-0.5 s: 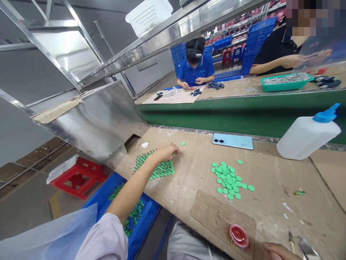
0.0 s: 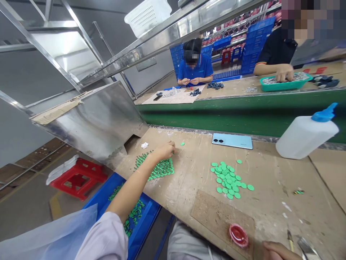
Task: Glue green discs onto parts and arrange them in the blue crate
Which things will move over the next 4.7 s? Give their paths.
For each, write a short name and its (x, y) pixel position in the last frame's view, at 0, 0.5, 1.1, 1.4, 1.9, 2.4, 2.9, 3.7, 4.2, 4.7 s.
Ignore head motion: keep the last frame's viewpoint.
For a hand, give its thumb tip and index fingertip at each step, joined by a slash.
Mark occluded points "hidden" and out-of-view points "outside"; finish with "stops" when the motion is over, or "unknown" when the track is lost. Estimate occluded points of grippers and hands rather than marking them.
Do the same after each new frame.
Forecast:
thin wooden brush: hidden outside outside outside outside (297, 221) (306, 235) (294, 236) (301, 252) (270, 235)
green disc: hidden hidden hidden hidden (222, 174) (202, 168) (196, 184) (207, 215) (217, 227) (220, 228)
small green and gold figurine: hidden hidden hidden hidden outside (345, 244) (307, 241) (290, 248) hidden hidden
left hand: (171, 153)/(174, 156) (186, 155)/(187, 155) (235, 191)/(237, 174) (234, 185)/(236, 178) (225, 177)/(231, 178) (199, 164)/(199, 161) (197, 185)/(196, 178) (213, 217)/(210, 215) (226, 233)/(226, 228) (226, 235)/(227, 226)

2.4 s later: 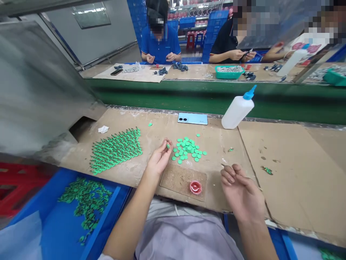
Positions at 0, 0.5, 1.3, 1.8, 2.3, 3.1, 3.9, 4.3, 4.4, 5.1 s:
thin wooden brush: (229, 168) (232, 175) (227, 177) (230, 186) (214, 182) (215, 184) (215, 185) (216, 193) (215, 193) (211, 192)
green disc: (168, 146) (163, 160) (172, 183) (181, 189) (183, 190) (185, 192) (186, 191) (186, 193) stops
small green and gold figurine: (248, 174) (233, 178) (225, 186) hidden hidden hidden hidden hidden hidden hidden
left hand: (166, 143)/(165, 139) (164, 161)/(163, 155) (177, 183)/(176, 182) (187, 191)/(187, 188) (187, 193)/(188, 187) (191, 196)/(190, 189) (193, 196)/(192, 188) (193, 199)/(190, 190) (192, 200)/(190, 191) (192, 201)/(191, 193)
right hand: (234, 174)/(236, 172) (244, 165)/(225, 164) (229, 172)/(219, 179) (218, 183)/(212, 187) (204, 180)/(203, 192) (206, 182)/(202, 190) (206, 185)/(201, 188) (208, 193)/(204, 194) (204, 194)/(201, 195) (200, 192)/(198, 194)

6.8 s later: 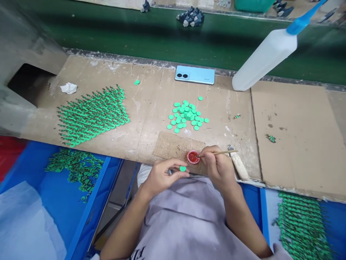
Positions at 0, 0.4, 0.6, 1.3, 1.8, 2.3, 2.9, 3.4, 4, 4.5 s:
thin wooden brush: (217, 153) (214, 153) (213, 152) (218, 157) (226, 162) (215, 168) (206, 176) (219, 177) (246, 142) (237, 149)
right hand: (206, 152)/(200, 158) (201, 152)/(198, 161) (201, 152)/(196, 161) (205, 157)/(199, 159) (212, 163)/(203, 163) (201, 170)/(195, 171) (189, 179)/(190, 178) (202, 176)/(192, 177) (237, 138)/(233, 137) (223, 151)/(225, 140)

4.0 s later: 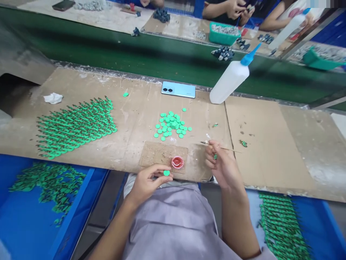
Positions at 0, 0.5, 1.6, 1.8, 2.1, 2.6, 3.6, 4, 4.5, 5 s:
thin wooden brush: (221, 147) (214, 154) (219, 154) (217, 156) (215, 159) (210, 184) (202, 189) stops
green disc: (167, 173) (166, 174) (166, 173) (166, 173) (166, 175) (171, 179) (176, 185) (177, 193) (178, 197) (179, 201)
small green and gold figurine: (215, 156) hidden (207, 150) (204, 150) (198, 155) (189, 175) (181, 185) (181, 188) (180, 193) (182, 195)
left hand: (171, 178)/(171, 170) (172, 178)/(170, 171) (171, 178)/(169, 170) (171, 177)/(169, 170) (172, 180)/(171, 172) (181, 188)/(177, 177) (187, 193)/(182, 182) (186, 199)/(179, 192) (186, 200)/(176, 197) (188, 207)/(178, 200)
right hand: (213, 144)/(211, 143) (203, 157)/(205, 146) (202, 153)/(211, 150) (201, 152)/(208, 152) (198, 158)/(203, 156) (190, 179)/(188, 174) (186, 188)/(183, 186) (185, 187)/(181, 190) (185, 190)/(181, 193) (186, 191)/(182, 195)

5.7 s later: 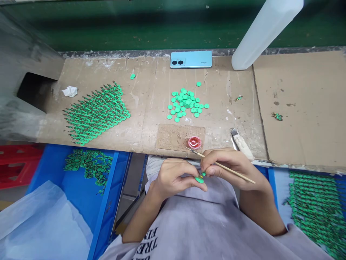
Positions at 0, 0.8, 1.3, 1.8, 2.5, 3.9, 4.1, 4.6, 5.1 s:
thin wooden brush: (223, 167) (224, 167) (221, 166) (220, 164) (224, 162) (223, 160) stops
small green and gold figurine: (203, 175) (203, 175) (201, 173) (200, 172) (202, 172) (202, 170) (201, 169) stops
left hand: (209, 188)/(199, 180) (210, 186)/(200, 181) (209, 184)/(195, 180) (208, 187)/(187, 183) (201, 177)/(193, 189) (209, 185)/(182, 185) (211, 187)/(187, 182) (212, 186)/(184, 176) (210, 184)/(182, 178)
right hand: (207, 170)/(204, 176) (207, 171)/(205, 178) (204, 171)/(202, 173) (203, 169)/(202, 170) (206, 165)/(203, 167) (204, 169)/(204, 164) (204, 166)/(205, 165) (201, 164)/(203, 162) (202, 166)/(204, 163)

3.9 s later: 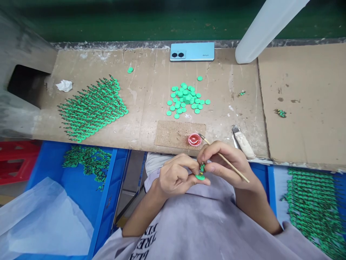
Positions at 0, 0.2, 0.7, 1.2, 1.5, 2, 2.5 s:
left hand: (209, 184)/(181, 184) (211, 186)/(186, 181) (213, 185)/(184, 175) (210, 183)/(181, 176) (207, 180)/(178, 181) (211, 183)/(182, 182) (210, 186)/(183, 182)

